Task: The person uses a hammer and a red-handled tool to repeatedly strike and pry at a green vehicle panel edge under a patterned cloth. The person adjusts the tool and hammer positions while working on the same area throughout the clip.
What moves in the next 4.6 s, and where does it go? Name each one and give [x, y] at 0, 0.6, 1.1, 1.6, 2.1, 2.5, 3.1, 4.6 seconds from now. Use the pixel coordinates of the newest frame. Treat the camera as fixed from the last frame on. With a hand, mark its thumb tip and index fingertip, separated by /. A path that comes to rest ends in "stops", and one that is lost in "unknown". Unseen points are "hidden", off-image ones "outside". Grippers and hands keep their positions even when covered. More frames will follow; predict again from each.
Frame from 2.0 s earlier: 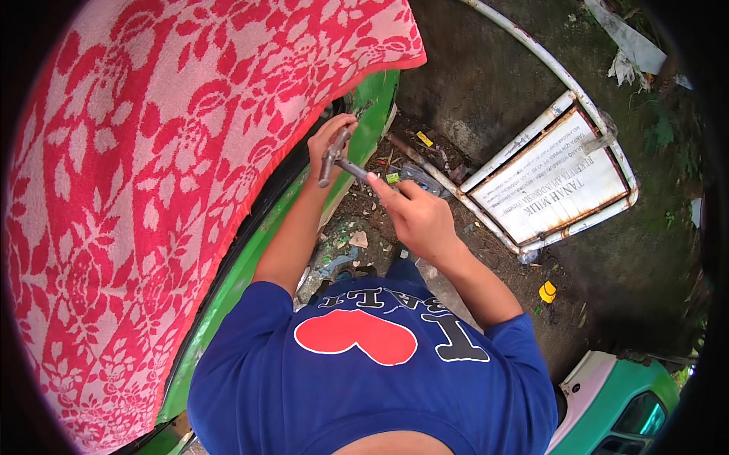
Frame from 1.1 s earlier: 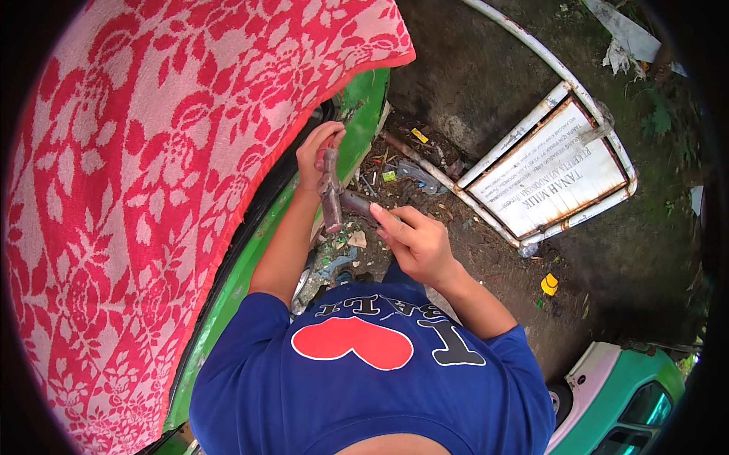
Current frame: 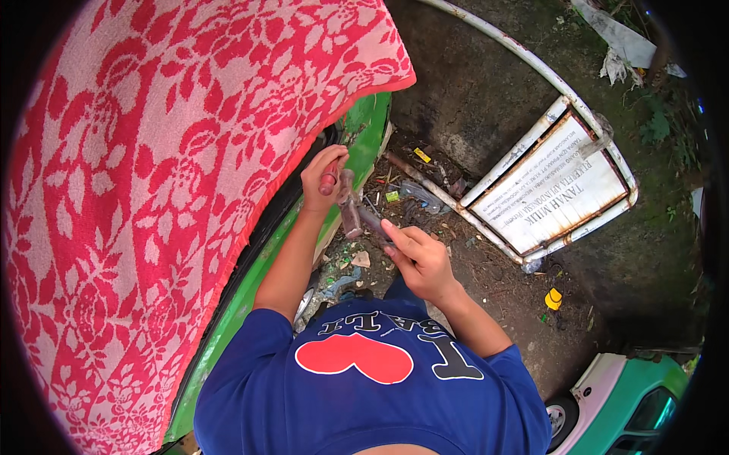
metal hammer with gray grip: [371, 220] [369, 216] [352, 211] [350, 195] [347, 212] [346, 233] [346, 240] [390, 218]
red-handled screwdriver: [333, 169] [332, 167] [329, 166] [332, 162] [333, 154] [328, 159] [328, 167] [330, 185]
left hand: [343, 160]/[342, 150] [345, 157]/[342, 147] [346, 156]/[342, 147] [348, 148]/[343, 143] [348, 146]/[342, 140] [345, 150]/[341, 144] [343, 156]/[339, 150] [345, 162]/[341, 155]
right hand: [388, 249]/[382, 221] [387, 248]/[379, 220] [385, 240]/[362, 213] [383, 232]/[361, 202] [384, 246]/[363, 219] [378, 253]/[357, 232] [381, 256]/[357, 234] [400, 245]/[395, 214]

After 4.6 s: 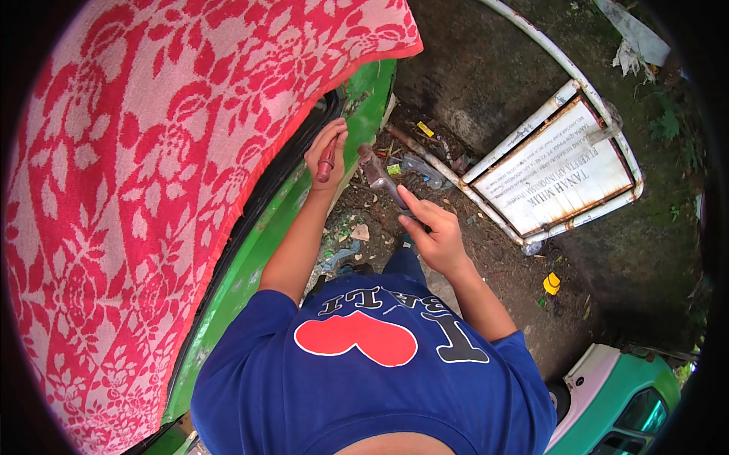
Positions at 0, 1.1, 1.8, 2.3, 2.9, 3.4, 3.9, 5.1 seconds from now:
metal hammer with gray grip: [393, 191] [355, 207] [405, 184] [434, 159] [458, 141] [462, 140] [467, 135] [449, 54]
red-handled screwdriver: [329, 156] [329, 146] [325, 147] [314, 158] [321, 123] [358, 129] [368, 116] [344, 67]
left hand: [345, 132]/[342, 126] [347, 129]/[343, 124] [343, 129]/[340, 122] [327, 138]/[323, 132] [340, 111]/[333, 108] [368, 114]/[359, 107] [378, 108]/[374, 103] [353, 74]/[354, 78]
right hand: [402, 221]/[398, 187] [394, 234]/[368, 215] [415, 213]/[412, 185] [447, 184]/[442, 156] [470, 167]/[463, 139] [475, 167]/[469, 140] [478, 164]/[472, 134] [459, 85]/[453, 51]

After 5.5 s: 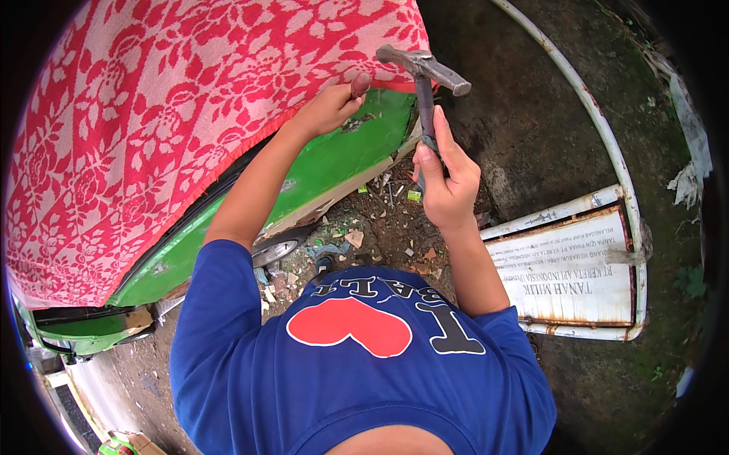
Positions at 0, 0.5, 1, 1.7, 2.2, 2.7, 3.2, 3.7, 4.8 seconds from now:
metal hammer with gray grip: [426, 110] [406, 103] [383, 108] [420, 121] [395, 116] [418, 127] [435, 142] [473, 175] [473, 170]
red-handled screwdriver: [355, 93] [353, 93] [343, 86] [343, 93] [344, 98] [328, 103] [371, 98] [398, 136] [400, 128]
left hand: [360, 102]/[357, 101] [357, 104]/[356, 104] [352, 101]/[352, 104] [349, 101]/[349, 104] [350, 104]/[346, 107] [337, 106]/[343, 107] [368, 109]/[369, 106] [398, 143]/[399, 135] [403, 134]/[397, 129]
right hand: [415, 147]/[424, 106] [405, 142]/[409, 101] [398, 143]/[398, 105] [418, 157]/[424, 118] [400, 151]/[402, 115] [419, 160]/[424, 126] [434, 170]/[440, 137] [468, 193]/[475, 169] [468, 173]/[472, 156]

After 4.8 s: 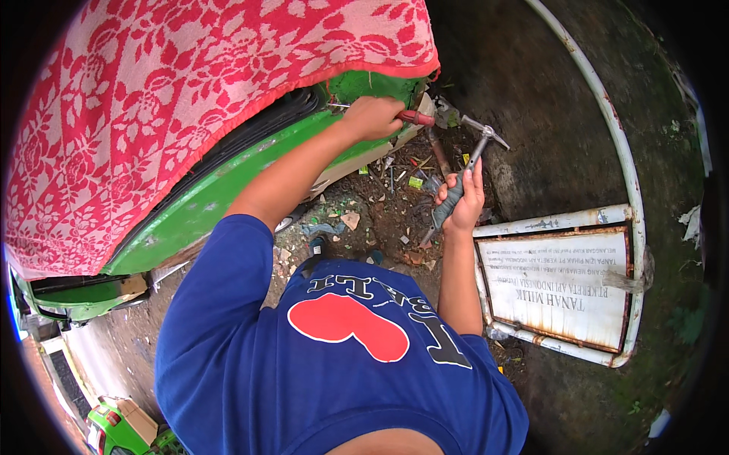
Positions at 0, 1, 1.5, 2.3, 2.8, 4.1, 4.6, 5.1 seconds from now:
metal hammer with gray grip: [469, 167] [458, 166] [455, 170] [459, 176] [448, 177] [436, 182] [459, 192] [457, 183]
red-handled screwdriver: [395, 114] [397, 119] [395, 121] [392, 128] [390, 125] [383, 143] [388, 127] [389, 121]
left hand: [397, 121]/[392, 115] [397, 127]/[394, 121] [395, 128]/[392, 121] [394, 137]/[392, 131] [392, 133]/[389, 127] [384, 150]/[381, 143] [389, 134]/[385, 128] [388, 129]/[384, 122]
right hand: [463, 170]/[471, 151] [457, 175]/[463, 154] [452, 181]/[461, 160] [456, 187]/[465, 168] [447, 189]/[456, 170] [435, 195]/[444, 174] [452, 204]/[466, 186] [449, 195]/[460, 175]

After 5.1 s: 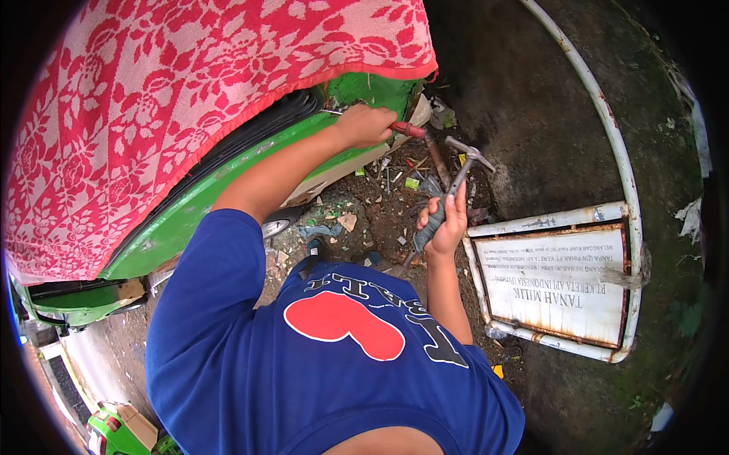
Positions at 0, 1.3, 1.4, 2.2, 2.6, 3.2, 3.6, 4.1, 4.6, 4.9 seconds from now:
metal hammer with gray grip: [456, 184] [446, 184] [446, 182] [416, 182] [445, 172] [463, 199] [470, 200] [483, 195] [493, 173] [491, 162]
red-handled screwdriver: [387, 124] [381, 130] [381, 128] [376, 120] [375, 127] [372, 145] [399, 134] [407, 138] [411, 132] [405, 130]
left hand: [387, 132]/[383, 125] [384, 137]/[381, 130] [384, 135]/[380, 128] [380, 127]/[375, 120] [379, 132]/[374, 125] [371, 147]/[375, 140] [405, 145]/[397, 136] [412, 148]/[406, 140] [414, 143]/[409, 134] [410, 140]/[401, 133]
right hand: [448, 197]/[459, 176] [443, 197]/[453, 176] [443, 195]/[453, 174] [415, 195]/[425, 169] [439, 193]/[450, 167] [456, 214]/[468, 190] [463, 216]/[475, 193] [478, 207]/[489, 189] [489, 181]/[499, 165] [489, 170]/[493, 153]

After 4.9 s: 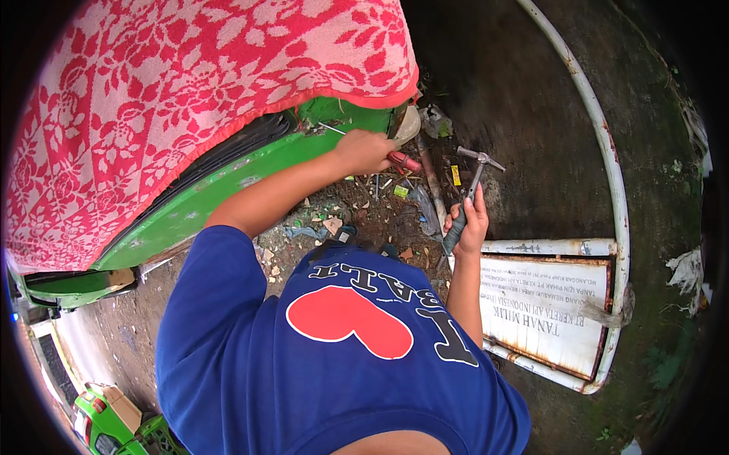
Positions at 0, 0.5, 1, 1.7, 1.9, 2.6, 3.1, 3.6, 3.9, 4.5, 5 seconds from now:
metal hammer with gray grip: [472, 191] [456, 191] [437, 199] [447, 210] [445, 212] [421, 208] [423, 212] [431, 215] [430, 214] [433, 221] [432, 222]
red-handled screwdriver: [384, 151] [384, 142] [387, 132] [381, 155] [378, 154] [381, 151] [379, 154] [372, 152] [380, 164] [378, 166] [382, 154]
left hand: [388, 162]/[380, 154] [394, 157]/[384, 144] [398, 146]/[388, 134] [394, 181]/[379, 160] [391, 179]/[377, 160] [390, 173]/[377, 155] [389, 175]/[377, 157] [383, 173]/[369, 154] [389, 185]/[380, 165] [386, 188]/[378, 166] [388, 177]/[378, 157]
right hand: [468, 200]/[476, 181] [458, 196]/[459, 179] [440, 208]/[450, 190] [448, 216]/[457, 200] [446, 218]/[454, 203] [427, 215]/[433, 200] [423, 218]/[429, 204] [432, 220]/[436, 205] [433, 219]/[439, 204] [437, 226]/[442, 211] [434, 226]/[439, 211]

